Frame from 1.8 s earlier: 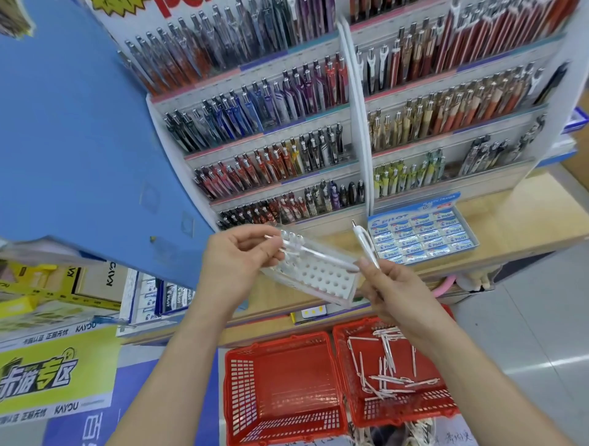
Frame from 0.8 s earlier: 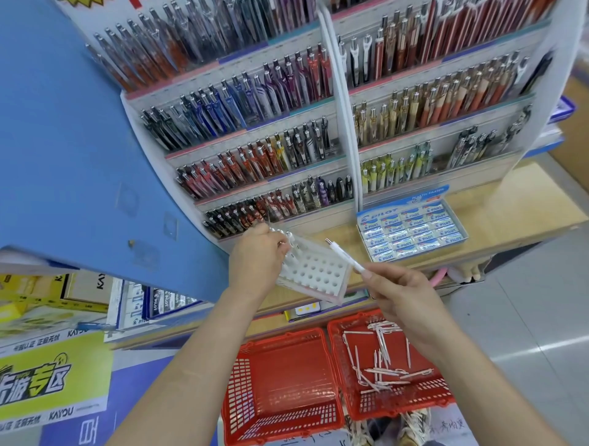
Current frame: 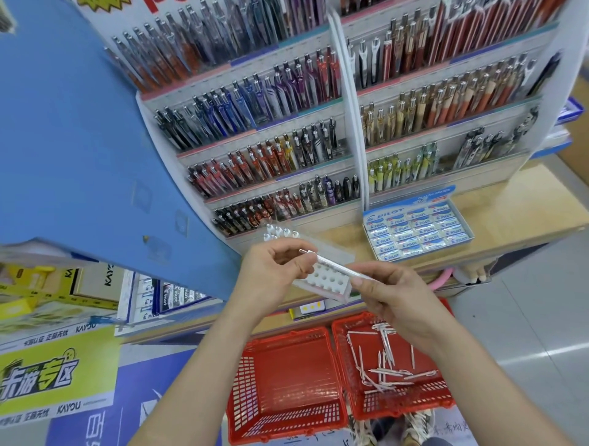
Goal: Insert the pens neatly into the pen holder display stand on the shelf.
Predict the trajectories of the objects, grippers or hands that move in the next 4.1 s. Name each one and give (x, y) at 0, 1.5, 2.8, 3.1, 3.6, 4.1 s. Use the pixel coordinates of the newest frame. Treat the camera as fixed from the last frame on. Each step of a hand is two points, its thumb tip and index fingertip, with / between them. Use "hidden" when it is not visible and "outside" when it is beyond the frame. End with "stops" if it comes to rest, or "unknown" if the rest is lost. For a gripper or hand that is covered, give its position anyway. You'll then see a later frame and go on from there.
white pen: (335, 266) (300, 230) hidden hidden hidden hidden
bunch of white pens: (385, 327) (385, 327) (385, 327) (385, 327) (391, 333) (397, 331)
left hand: (311, 257)/(314, 251) (311, 227)/(300, 223) (382, 368)/(381, 365) (392, 355)/(379, 349) (386, 346)/(377, 341) (380, 337)/(377, 336)
right hand: (354, 284)/(341, 272) (347, 275)/(355, 241) (418, 376)/(415, 361) (404, 349)/(400, 329) (399, 331)/(397, 327) (409, 339)/(406, 334)

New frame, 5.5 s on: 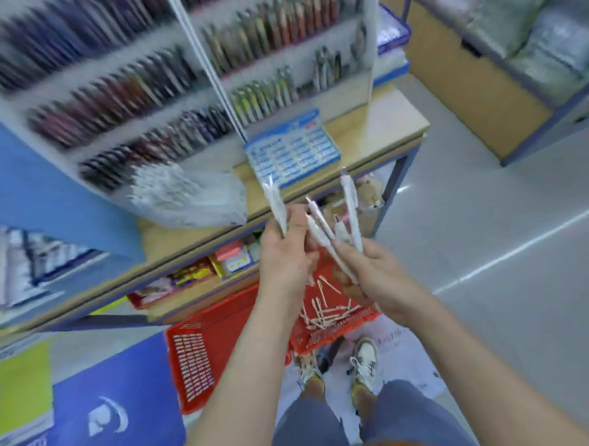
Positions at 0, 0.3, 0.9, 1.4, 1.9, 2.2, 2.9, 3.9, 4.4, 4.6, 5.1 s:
bunch of white pens: (339, 230) (261, 196) (174, 172) (245, 128) (248, 129) (234, 136) (217, 144) (224, 190) (217, 175) (217, 172) (194, 160)
small bunch of white pens: (277, 207) (197, 220) hidden hidden hidden hidden hidden hidden hidden hidden hidden
white pen: hidden hidden (145, 186) (138, 165) (175, 174) (182, 172) hidden hidden hidden hidden hidden
white pen: hidden hidden hidden hidden hidden hidden (184, 168) (144, 192) (154, 194) (155, 196) hidden
left hand: (300, 207)/(311, 218) (214, 193)/(241, 201) (125, 166)/(132, 163) (119, 157)/(120, 153) (169, 167)/(169, 170) (176, 167)/(179, 172) (150, 149)/(153, 146) (132, 182)/(133, 185) (149, 184)/(151, 184) (152, 187)/(152, 187) (161, 142)/(169, 165)
right hand: (333, 238)/(330, 260) (245, 202)/(226, 213) (174, 194)/(180, 208) (240, 148)/(244, 159) (244, 149)/(248, 161) (231, 158)/(235, 170) (208, 165)/(213, 176) (219, 207)/(223, 210) (211, 185)/(221, 205) (211, 182)/(214, 201) (187, 170)/(181, 192)

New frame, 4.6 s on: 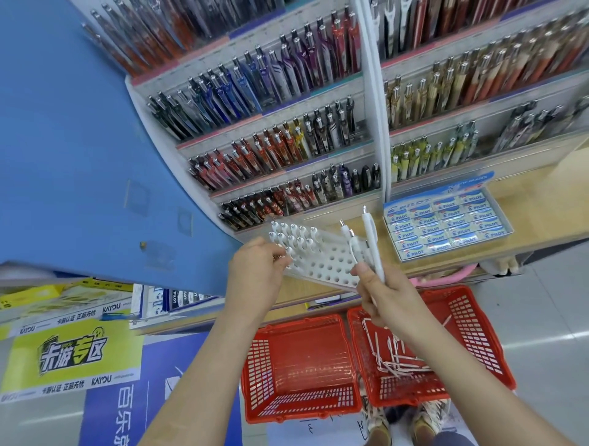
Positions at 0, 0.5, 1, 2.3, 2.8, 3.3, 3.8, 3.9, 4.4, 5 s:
bunch of white pens: (366, 250) (364, 257) (377, 256) (396, 263) (397, 256) (393, 250) (377, 253) (371, 256) (370, 253) (365, 256)
white pen: hidden (340, 263) (329, 273) (305, 244) hidden hidden hidden hidden hidden hidden
white pen: hidden hidden hidden (362, 257) (338, 266) (291, 257) (287, 259) (292, 258) (295, 259) hidden
left hand: (288, 248)/(286, 245) (329, 230)/(328, 250) (298, 258)/(303, 251) (306, 241)/(300, 239) (309, 253)/(313, 247) (264, 240)/(270, 239) (285, 249)/(284, 246) (292, 250)/(290, 246) (295, 252)/(296, 253) (338, 239)/(340, 235)
right hand: (358, 261)/(353, 277) (352, 266)/(337, 285) (361, 262)/(356, 289) (378, 277)/(362, 284) (374, 276)/(367, 285) (377, 259)/(364, 271) (368, 266)/(368, 285) (364, 269)/(363, 282) (362, 266)/(355, 280) (361, 264)/(337, 275)

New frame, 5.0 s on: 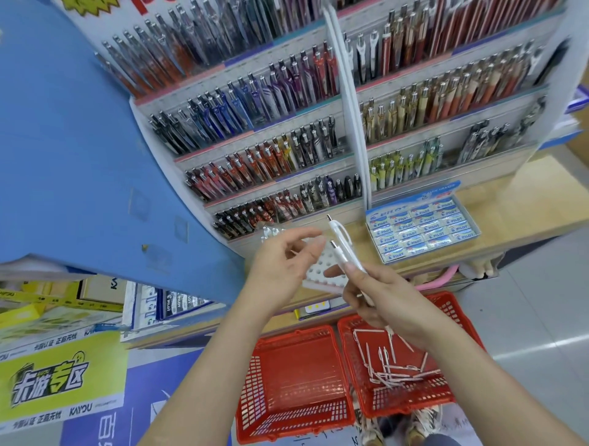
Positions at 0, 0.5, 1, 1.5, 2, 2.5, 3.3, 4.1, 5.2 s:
white pen: hidden (323, 260) (289, 258) (295, 256) (298, 256) hidden hidden hidden hidden
white pen: hidden hidden (376, 250) (359, 251) (355, 249) (337, 255) (307, 242) (308, 237) hidden
left hand: (324, 238)/(325, 236) (298, 246)/(299, 241) (275, 242)/(276, 244) (296, 249)/(293, 250) (302, 249)/(297, 250) (308, 241)/(310, 237) (309, 230)/(304, 234) (302, 226)/(303, 225) (392, 377)/(391, 372)
right hand: (344, 261)/(324, 273) (350, 267)/(342, 289) (389, 256)/(371, 268) (378, 259)/(363, 259) (375, 263)/(368, 267) (366, 268)/(359, 270) (345, 270)/(351, 259) (352, 253)/(353, 242) (442, 373)/(442, 360)

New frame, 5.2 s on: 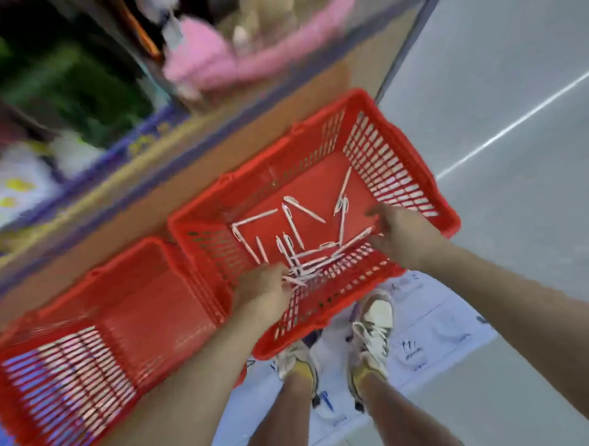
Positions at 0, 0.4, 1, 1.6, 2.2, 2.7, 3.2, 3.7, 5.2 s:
bunch of white pens: (304, 216) (304, 216) (298, 213) (323, 199) hidden hidden hidden hidden hidden
small bunch of white pens: (289, 253) (289, 253) (296, 237) (296, 244) hidden hidden hidden hidden hidden
left hand: (289, 280)/(288, 271) (291, 259)/(271, 248) (298, 249)/(287, 233) (291, 226)/(291, 225) outside/(431, 28) unknown
right hand: (371, 239)/(367, 215) (315, 234)/(336, 200) (313, 220)/(309, 208) (311, 186)/(312, 201) (484, 152)/(409, 179) unknown

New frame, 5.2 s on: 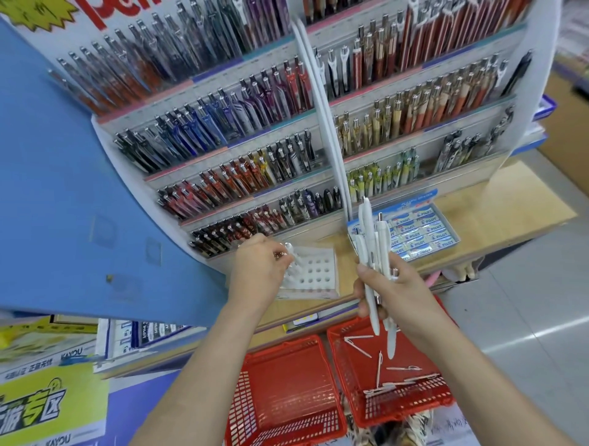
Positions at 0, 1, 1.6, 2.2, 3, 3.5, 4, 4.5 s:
bunch of white pens: (376, 257) (369, 259) (393, 265) (396, 267) (385, 264) (405, 271) (398, 269) (386, 272)
white pen: hidden (310, 254) (298, 250) (297, 247) hidden hidden hidden hidden
white pen: hidden hidden hidden (353, 254) (325, 269) (296, 259) (298, 254) hidden
left hand: (291, 251)/(289, 250) (280, 236)/(282, 226) (294, 232)/(294, 233) (302, 238)/(296, 236) (292, 257)/(298, 251) (289, 247)/(290, 249) (301, 246)/(298, 243) (325, 261)/(323, 233)
right hand: (357, 263)/(357, 262) (345, 272)/(349, 280) (372, 279)/(372, 274) (368, 278)/(372, 279) (359, 274)/(361, 281) (385, 269)/(372, 268) (378, 271)/(380, 281) (365, 282)/(367, 292)

